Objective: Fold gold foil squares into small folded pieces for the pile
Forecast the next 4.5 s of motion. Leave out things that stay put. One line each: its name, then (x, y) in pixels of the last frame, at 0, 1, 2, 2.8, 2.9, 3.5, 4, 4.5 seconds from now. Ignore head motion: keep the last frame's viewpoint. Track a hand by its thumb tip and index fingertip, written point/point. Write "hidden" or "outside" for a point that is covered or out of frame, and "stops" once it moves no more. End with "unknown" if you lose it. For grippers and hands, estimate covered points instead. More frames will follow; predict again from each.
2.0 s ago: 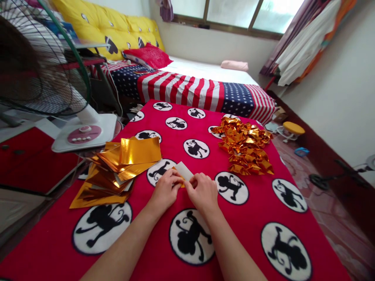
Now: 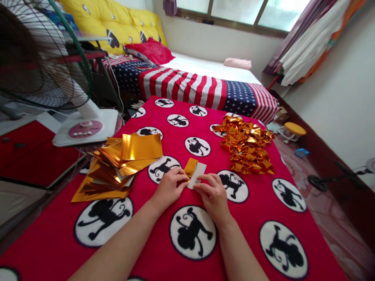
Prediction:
right hand: (198, 186)/(193, 187) (196, 179)/(195, 177) (195, 179)/(195, 175) (199, 178)/(200, 177) (201, 177)/(200, 177) (194, 181)/(194, 183) (191, 185)/(192, 185) (203, 179)/(198, 178)

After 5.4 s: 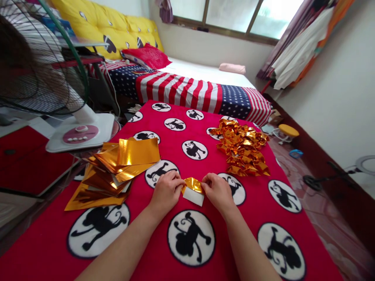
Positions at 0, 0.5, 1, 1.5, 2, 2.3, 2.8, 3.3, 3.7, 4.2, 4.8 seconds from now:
gold foil paper with white backing: (193, 190) (192, 193) (195, 188) (194, 188) (195, 184) stops
left hand: (183, 184)/(186, 185) (189, 181)/(193, 185) (193, 187)/(197, 183) (189, 195)/(195, 186) (189, 190)/(190, 191) (188, 193)/(189, 196) (189, 192)/(189, 195) (188, 192)/(187, 195) (187, 191)/(186, 196) (187, 191)/(186, 195) (188, 191)/(193, 189)
right hand: (205, 184)/(204, 185) (204, 198)/(200, 198) (202, 203)/(195, 199) (197, 197)/(194, 199) (197, 194)/(195, 196) (197, 193)/(197, 196) (198, 192)/(198, 195) (198, 190)/(199, 194) (198, 189)/(199, 193) (197, 189)/(199, 193) (201, 190)/(198, 191)

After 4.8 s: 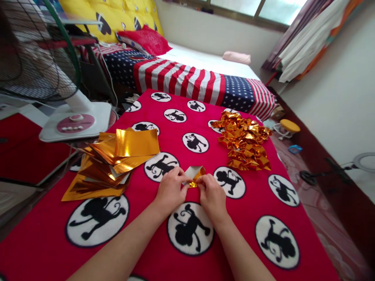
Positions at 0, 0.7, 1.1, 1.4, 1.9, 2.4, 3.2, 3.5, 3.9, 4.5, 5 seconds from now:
gold foil paper with white backing: (195, 176) (185, 179) (186, 178) (187, 178) stops
left hand: (188, 184)/(193, 182) (171, 174)/(185, 176) (179, 182)/(186, 185) (183, 184)/(187, 188) (185, 186)/(188, 188) (186, 191)/(190, 193) (183, 184)/(184, 186) (182, 184)/(183, 186) (183, 184)/(184, 185) stops
right hand: (201, 183)/(198, 184) (197, 183)/(189, 188) (197, 186)/(190, 187) (194, 188)/(190, 188) (198, 194)/(191, 189) (197, 189)/(190, 189) (197, 189)/(190, 189) (194, 190)/(191, 189) stops

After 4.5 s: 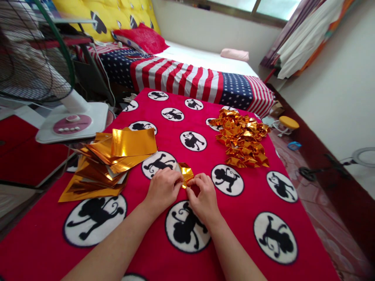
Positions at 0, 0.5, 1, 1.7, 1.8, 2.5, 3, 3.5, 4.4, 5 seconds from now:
left hand: (180, 182)/(181, 183) (182, 181)/(183, 182) (182, 181)/(187, 184) (185, 183)/(188, 183) (185, 182)/(188, 183) (173, 171)/(175, 171) (175, 173)/(179, 172) (172, 176)/(181, 177) (179, 178)/(181, 178) (181, 175)/(180, 175)
right hand: (189, 188)/(189, 187) (190, 187)/(189, 186) (195, 187)/(188, 186) (193, 186)/(190, 186) (193, 186)/(190, 186) (190, 187)/(189, 184) (194, 179)/(190, 181) (192, 184)/(188, 181) (194, 182)/(192, 182) (195, 179)/(192, 180)

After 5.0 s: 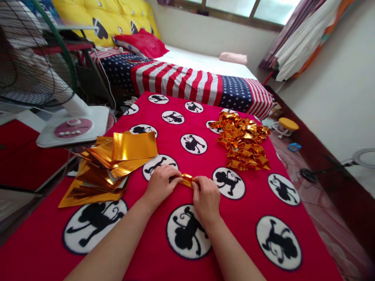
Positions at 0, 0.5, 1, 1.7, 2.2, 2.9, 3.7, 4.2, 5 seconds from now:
right hand: (196, 183)/(193, 184) (197, 189)/(196, 191) (198, 186)/(196, 188) (198, 187)/(196, 187) (191, 178)/(192, 175) (189, 182)/(189, 184) (191, 181)/(189, 187) (193, 180)/(190, 185) (198, 179)/(194, 183)

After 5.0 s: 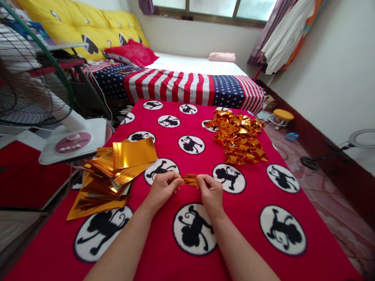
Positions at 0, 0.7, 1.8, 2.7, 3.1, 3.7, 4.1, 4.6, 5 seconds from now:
left hand: (183, 180)/(181, 185) (187, 182)/(183, 175) (188, 184)/(190, 185) (181, 178)/(187, 173) (182, 180)/(186, 173) (181, 186)/(188, 173) (186, 181)/(189, 183) (186, 181)/(189, 183) (189, 185)/(190, 185)
right hand: (198, 177)/(195, 182) (196, 178)/(196, 180) (193, 184)/(195, 184) (193, 183)/(194, 177) (201, 177)/(196, 177) (200, 180)/(196, 177) (198, 180)/(195, 179) (190, 184)/(190, 182) (191, 184)/(191, 186)

